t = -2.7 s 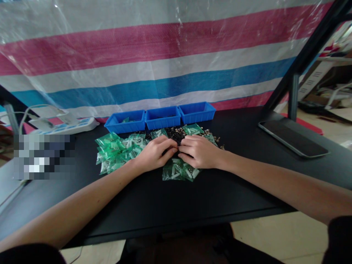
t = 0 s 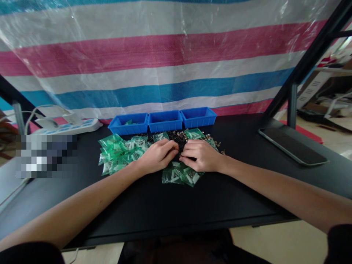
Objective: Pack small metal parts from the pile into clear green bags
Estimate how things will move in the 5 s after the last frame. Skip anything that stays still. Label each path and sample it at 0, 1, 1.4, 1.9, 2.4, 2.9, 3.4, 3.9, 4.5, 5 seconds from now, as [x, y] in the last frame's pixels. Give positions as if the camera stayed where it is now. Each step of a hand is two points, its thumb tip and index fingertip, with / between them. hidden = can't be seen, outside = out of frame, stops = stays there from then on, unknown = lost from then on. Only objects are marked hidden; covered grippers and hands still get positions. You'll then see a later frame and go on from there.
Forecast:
small black metal part: [179, 153] [179, 152] [180, 152] [180, 154] [181, 155] [182, 155] [182, 155] [181, 153] [179, 147] [184, 120]
right hand: [180, 159]/[184, 161] [180, 157]/[184, 160] [180, 157]/[184, 159] [181, 158]/[184, 158] [182, 160]/[184, 162] [184, 160]/[187, 164] [184, 160]/[186, 162] [183, 157]/[184, 158] [183, 150]/[182, 151] [184, 120]/[183, 119]

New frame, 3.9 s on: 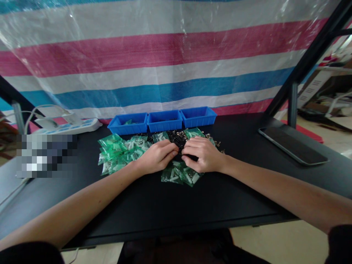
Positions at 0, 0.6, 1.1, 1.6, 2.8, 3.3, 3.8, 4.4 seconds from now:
small black metal part: [180, 153] [179, 147] [184, 120] hidden hidden hidden hidden hidden
left hand: [176, 152]/[177, 155] [174, 147]/[174, 150] [173, 146]/[175, 147] [168, 149]/[174, 149] [172, 150]/[171, 151] [175, 148]/[177, 147] [177, 154]/[177, 153] [176, 154]/[179, 155]
right hand: [183, 157]/[184, 158] [182, 150]/[181, 151] [184, 119]/[182, 119] [189, 141]/[190, 142] [182, 151]/[184, 153] [181, 156]/[187, 160] [181, 157]/[185, 158] [182, 157]/[185, 158]

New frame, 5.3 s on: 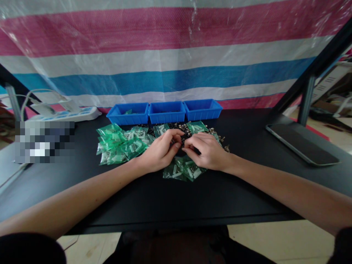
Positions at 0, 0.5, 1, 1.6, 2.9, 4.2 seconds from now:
left hand: [178, 144]/[183, 135] [180, 139]/[176, 147] [179, 139]/[176, 147] [180, 140]/[177, 147] [179, 146]/[180, 148] [179, 147]/[182, 146]

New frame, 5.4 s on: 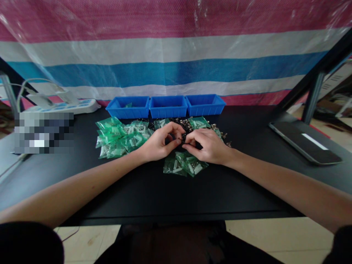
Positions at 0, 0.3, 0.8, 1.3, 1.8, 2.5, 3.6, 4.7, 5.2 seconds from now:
left hand: [181, 141]/[183, 134] [180, 142]/[183, 135] [182, 141]/[182, 137] [183, 136]/[179, 143] [183, 143]/[182, 141] [183, 143]/[183, 137] [180, 142]/[183, 141] [181, 143]/[181, 148] [180, 145]/[180, 147]

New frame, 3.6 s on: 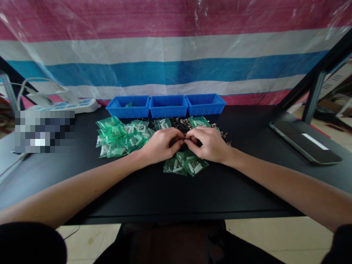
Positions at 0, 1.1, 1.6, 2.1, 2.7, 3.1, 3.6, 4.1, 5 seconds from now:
left hand: [181, 142]/[183, 141] [181, 143]/[181, 148] [181, 144]/[181, 147] [182, 146]/[179, 149] [183, 143]/[182, 148] [182, 144]/[180, 149] [182, 145]/[181, 148] stops

